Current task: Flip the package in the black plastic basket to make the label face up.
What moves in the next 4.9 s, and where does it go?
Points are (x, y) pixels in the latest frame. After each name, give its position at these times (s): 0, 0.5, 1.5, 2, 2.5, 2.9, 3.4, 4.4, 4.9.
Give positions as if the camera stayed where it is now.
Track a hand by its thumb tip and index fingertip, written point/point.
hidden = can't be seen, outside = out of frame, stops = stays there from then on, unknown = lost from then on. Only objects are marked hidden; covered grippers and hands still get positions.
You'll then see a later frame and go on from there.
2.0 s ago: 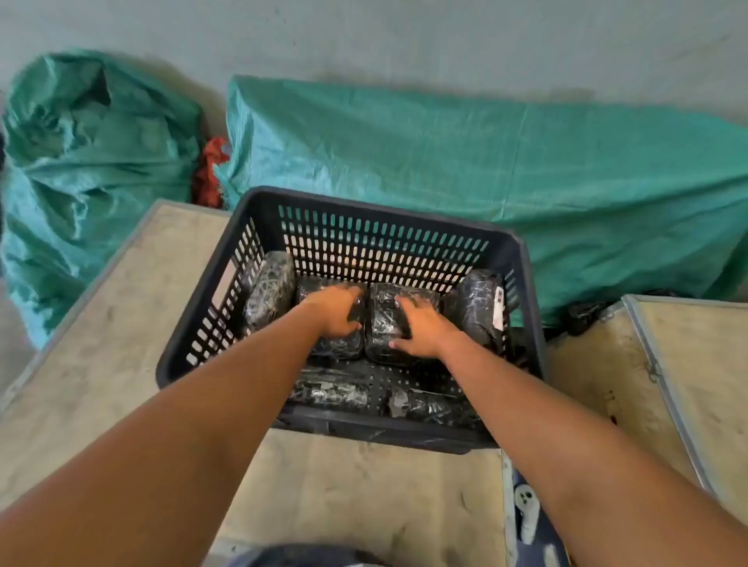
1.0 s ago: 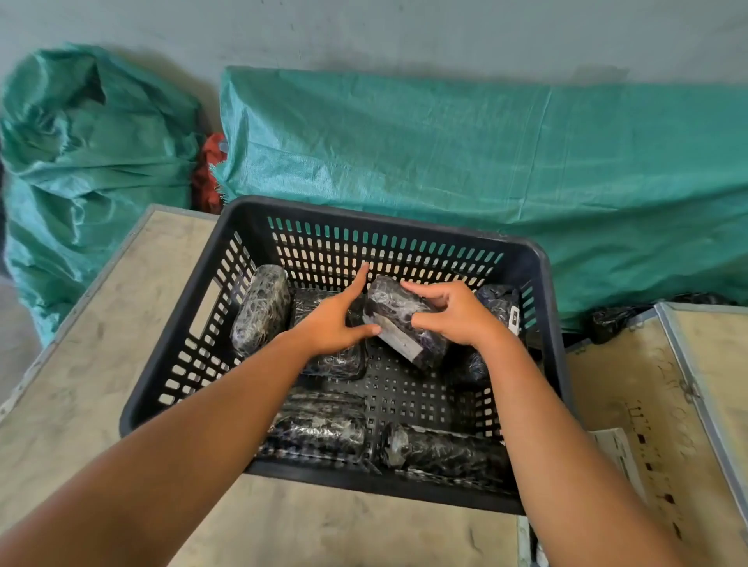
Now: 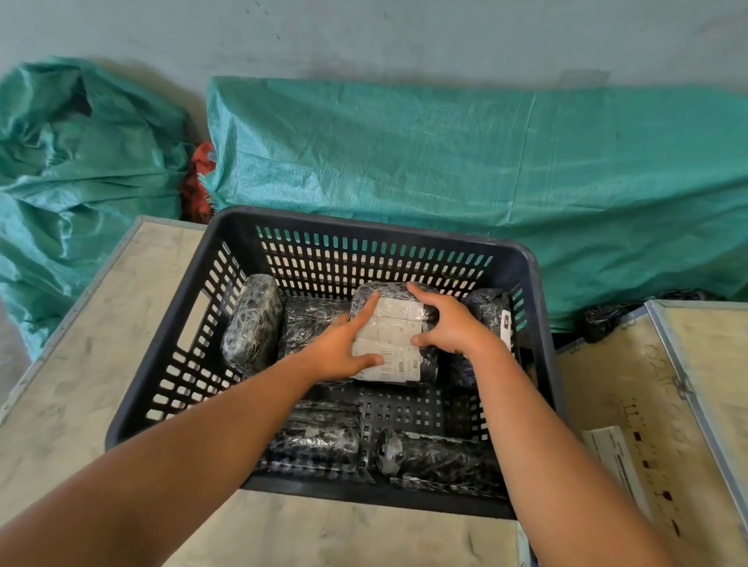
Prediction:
black plastic-wrapped package with white label: (395, 334) (399, 348) (404, 370) (404, 370) (404, 370) (404, 370) hidden hidden hidden
dark grey mailer package with red-printed label: (486, 327) (486, 327) (486, 327) (459, 358) (468, 346) (396, 354) (403, 347) stops
left hand: (385, 359)/(377, 291) (383, 377)/(379, 323) (380, 381)/(375, 324) (384, 384)/(387, 326) (432, 405)/(416, 299) (388, 342)/(357, 265) (372, 309)/(356, 259) (376, 378)/(390, 327) (372, 389)/(386, 333)
right hand: (412, 345)/(409, 283) (416, 361)/(415, 300) (441, 297)/(455, 264) (432, 352)/(453, 301) (466, 307)/(500, 277) (437, 308)/(471, 277) (394, 392)/(431, 285) (421, 391)/(437, 320) (424, 389)/(430, 325)

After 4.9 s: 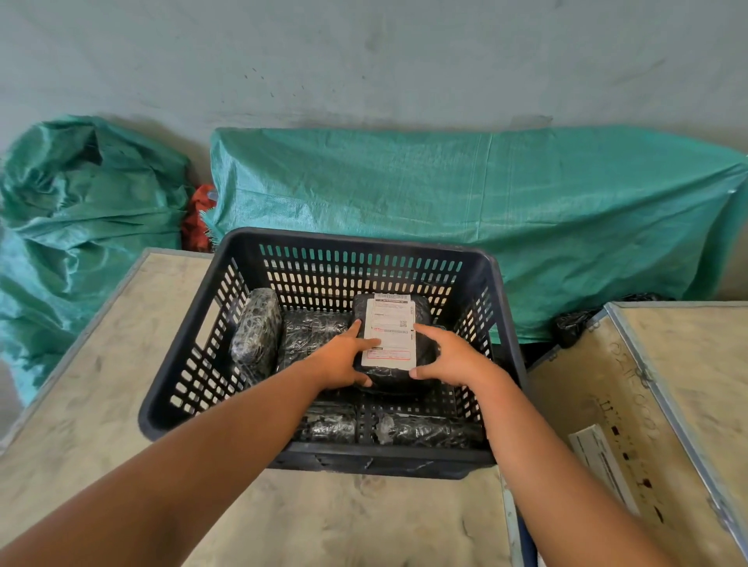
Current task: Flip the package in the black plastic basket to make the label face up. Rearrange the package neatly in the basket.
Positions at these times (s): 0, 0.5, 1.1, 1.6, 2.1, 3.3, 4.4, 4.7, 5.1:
dark grey mailer package with red-printed label: (392, 339) (394, 387) stops
black plastic-wrapped package with white label: (428, 431) (417, 418) (410, 398) (410, 343) (394, 320) (395, 323) (406, 327) stops
left hand: (366, 385)/(376, 336) (365, 385)/(375, 337) (365, 336)/(379, 326) (402, 340)/(378, 269) (372, 311)/(377, 290) (376, 360)/(368, 307) (201, 358)/(200, 299) (191, 355)/(198, 298) (190, 353)/(197, 297)
right hand: (411, 378)/(414, 324) (419, 415)/(412, 397) (415, 387)/(409, 369) (440, 315)/(438, 303) (406, 376)/(420, 303) (411, 367)/(428, 328) (305, 377)/(290, 340) (314, 391)/(286, 347) (332, 366)/(283, 339)

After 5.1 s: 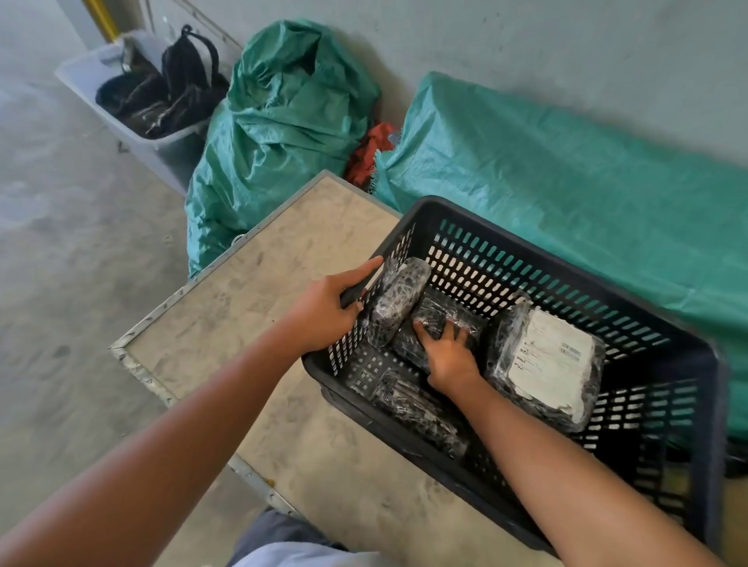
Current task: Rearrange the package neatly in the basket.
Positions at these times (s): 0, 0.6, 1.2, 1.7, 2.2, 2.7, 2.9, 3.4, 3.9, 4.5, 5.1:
black plastic-wrapped package with white label: (438, 331) (445, 334) (520, 370) (514, 383) (459, 315) (450, 333) (448, 337) (447, 337) (441, 366) stops
black plastic-wrapped package with white label: (396, 300) (396, 300) (396, 300) (396, 300) (396, 300) (396, 300) (396, 300) (396, 300) (397, 299) (402, 306) (429, 332)
left hand: (353, 302)/(382, 254) (349, 302)/(381, 256) (403, 318)/(426, 293) (461, 335)/(492, 305) (436, 336)/(447, 272) (426, 356)/(445, 294) (412, 336)/(425, 324) (434, 329)/(446, 299) (379, 296)/(385, 247) (358, 297)/(383, 255) (359, 293)/(383, 253)
right hand: (452, 366)/(417, 316) (459, 325)/(471, 292) (580, 344)/(577, 307) (586, 332)/(591, 292) (468, 325)/(503, 279) (460, 345)/(488, 306) (458, 353)/(472, 327) (451, 356)/(471, 327) (410, 307)/(417, 275) (381, 320)/(395, 295) (450, 329)/(456, 295)

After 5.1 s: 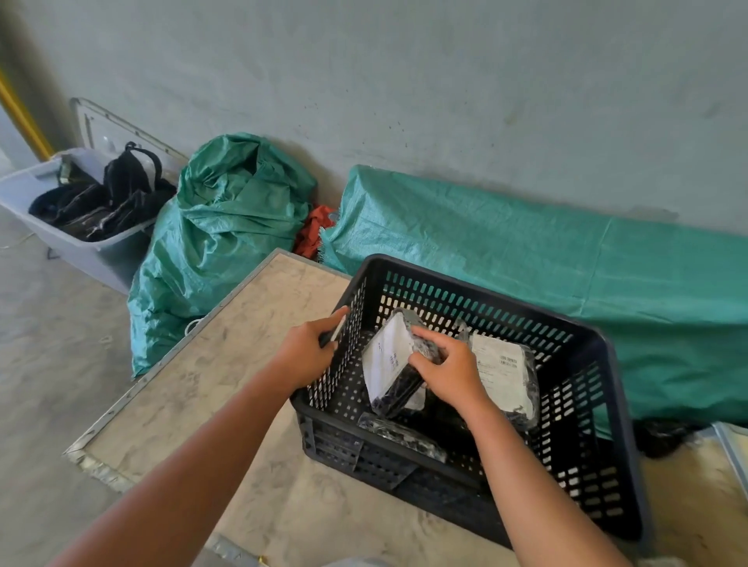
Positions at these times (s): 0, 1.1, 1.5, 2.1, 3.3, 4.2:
black plastic-wrapped package with white label: (394, 362) (434, 316) (418, 343) (419, 349) (436, 356) (436, 356)
black plastic-wrapped package with white label: (402, 437) (402, 437) (402, 437) (402, 437) (404, 439) (422, 394)
left hand: (330, 339)/(345, 302) (401, 314)/(409, 287) (394, 359)/(397, 322) (385, 377)/(387, 331) (364, 440)/(398, 425) (409, 376)/(423, 323)
right hand: (410, 354)/(409, 326) (449, 339)/(476, 296) (424, 369)/(445, 325) (414, 390)/(438, 351) (433, 467)/(423, 438) (457, 383)/(455, 370)

